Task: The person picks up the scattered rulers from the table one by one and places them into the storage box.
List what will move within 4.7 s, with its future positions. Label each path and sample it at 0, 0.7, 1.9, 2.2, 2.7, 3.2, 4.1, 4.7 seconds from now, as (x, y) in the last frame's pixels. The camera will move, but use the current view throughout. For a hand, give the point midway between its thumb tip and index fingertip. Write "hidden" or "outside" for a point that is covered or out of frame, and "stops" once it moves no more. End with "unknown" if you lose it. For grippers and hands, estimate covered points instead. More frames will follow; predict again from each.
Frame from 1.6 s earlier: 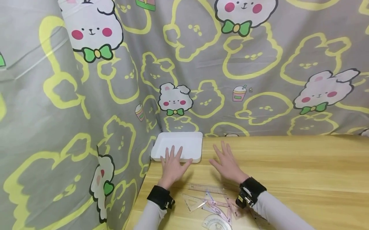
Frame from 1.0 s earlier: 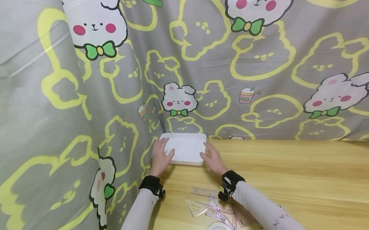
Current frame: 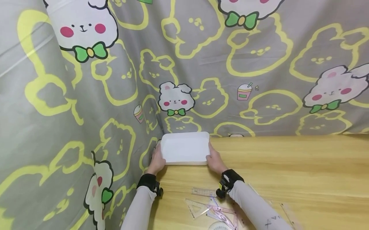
white storage tray: (185, 148) (195, 150) (218, 154) (224, 155) (232, 154) (238, 155) stops
left hand: (163, 152) (173, 154) (194, 158) (198, 159) (204, 157) (210, 154) (258, 200) (254, 198)
right hand: (214, 149) (226, 151) (252, 156) (257, 157) (266, 158) (274, 155) (266, 190) (261, 197)

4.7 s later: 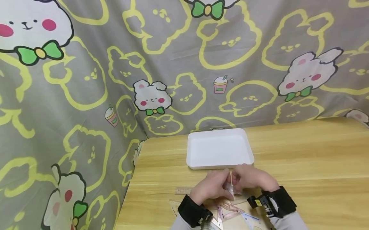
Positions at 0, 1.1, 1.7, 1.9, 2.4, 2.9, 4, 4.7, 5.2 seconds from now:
clear bluish triangle ruler: (232, 188) (238, 160) (237, 154) (239, 155) (242, 157) hidden (241, 158) stops
clear straight ruler: (228, 193) (228, 193) (228, 193) (228, 193) (228, 193) (228, 193) (223, 190) stops
left hand: (235, 192) (233, 157) (234, 153) (237, 154) (239, 161) (230, 161) (225, 193) (223, 191) (221, 193)
right hand: (241, 191) (250, 151) (247, 146) (249, 146) (250, 147) (236, 161) (237, 191) stops

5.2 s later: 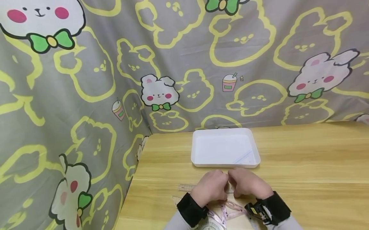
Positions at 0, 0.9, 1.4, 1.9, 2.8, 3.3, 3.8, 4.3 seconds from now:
clear straight ruler: (232, 190) (231, 187) (232, 181) (233, 180) (226, 157) (221, 154) (219, 159) (219, 160)
clear straight ruler: (189, 188) (189, 188) (191, 183) (193, 178) (207, 185) stops
left hand: (227, 193) (228, 189) (231, 182) (232, 182) (219, 161) (219, 156) (215, 158) (215, 157)
right hand: (240, 190) (239, 189) (239, 183) (242, 182) (237, 157) (234, 154) (233, 157) (230, 158)

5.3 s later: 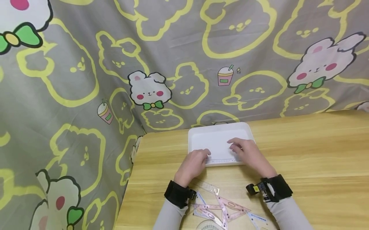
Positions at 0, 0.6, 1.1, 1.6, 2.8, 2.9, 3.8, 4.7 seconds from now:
clear straight ruler: (205, 186) (205, 186) (203, 183) (211, 185) (217, 169) (216, 169) (218, 152) (216, 159)
left hand: (211, 156) (216, 175) (209, 184) (211, 190) (211, 171) (210, 169) (212, 152) (211, 157)
right hand: (234, 145) (224, 173) (221, 184) (221, 187) (232, 172) (231, 170) (235, 151) (230, 158)

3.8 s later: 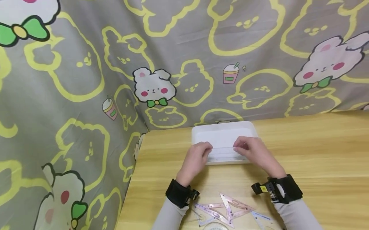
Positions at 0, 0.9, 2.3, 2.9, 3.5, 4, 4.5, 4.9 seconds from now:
clear straight ruler: (223, 151) (221, 158) (227, 158) (227, 160) (222, 159) stops
pink triangle ruler: (236, 208) (236, 208) (236, 208) (236, 208) (242, 209) (239, 203) (238, 194) (232, 180)
left hand: (216, 150) (215, 155) (233, 172) (218, 164) (243, 208) (242, 206) (241, 195) (234, 176)
right hand: (239, 150) (234, 156) (234, 150) (236, 150) (237, 155) (241, 175) (246, 184) (240, 179)

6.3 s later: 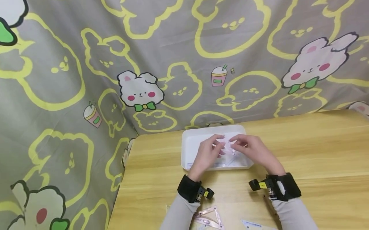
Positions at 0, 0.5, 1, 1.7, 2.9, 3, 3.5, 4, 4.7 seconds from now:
pink triangle ruler: (229, 149) (227, 141) (228, 145) (229, 152) (234, 153) stops
left hand: (229, 141) (226, 140) (226, 142) (226, 145) (232, 143) (235, 147) (261, 210) outside outside
right hand: (235, 145) (232, 131) (238, 137) (241, 144) (247, 130) (243, 133) (262, 187) outside outside

